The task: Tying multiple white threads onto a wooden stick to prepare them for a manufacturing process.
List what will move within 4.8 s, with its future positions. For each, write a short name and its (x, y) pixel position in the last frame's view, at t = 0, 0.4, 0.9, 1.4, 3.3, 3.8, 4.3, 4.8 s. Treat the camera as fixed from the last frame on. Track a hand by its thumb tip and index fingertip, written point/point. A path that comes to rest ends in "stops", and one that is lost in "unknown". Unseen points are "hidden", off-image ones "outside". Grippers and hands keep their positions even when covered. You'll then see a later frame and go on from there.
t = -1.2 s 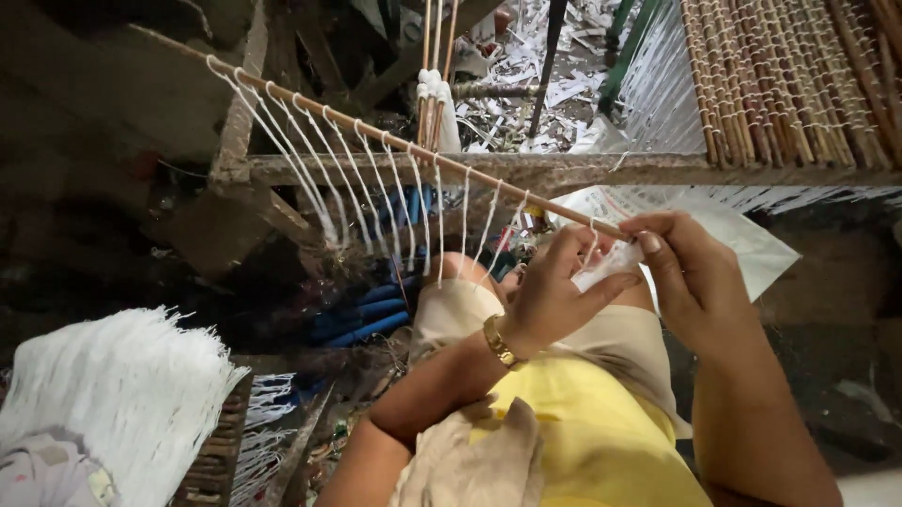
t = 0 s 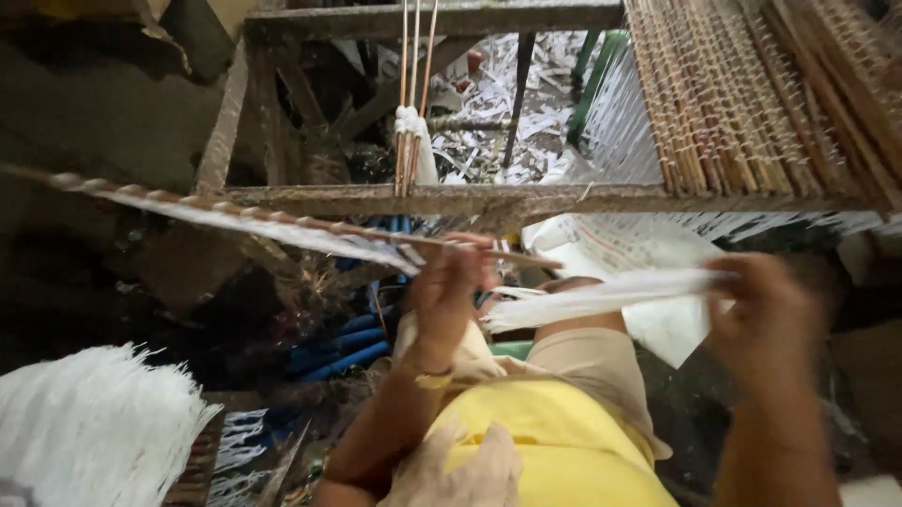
wooden stick with tied white threads: (282, 218) (232, 244) (274, 234) (305, 192) outside (651, 92) (640, 93) (633, 95)
small bundle of white threads: (620, 293) (893, 373) (614, 373) stops
left hand: (467, 254)/(485, 250) (403, 255)/(427, 249) (487, 266)/(504, 262) (572, 275)/(582, 260) (470, 314)/(483, 312) (472, 302)/(489, 299) (467, 313)/(474, 319) (502, 328)/(506, 333)
right hand: (717, 295)/(715, 268) (772, 304)/(783, 275) (598, 265)/(594, 259) (603, 257)/(588, 244) outside (705, 111)/(683, 119) (654, 192)/(646, 163) (675, 172)/(681, 165)

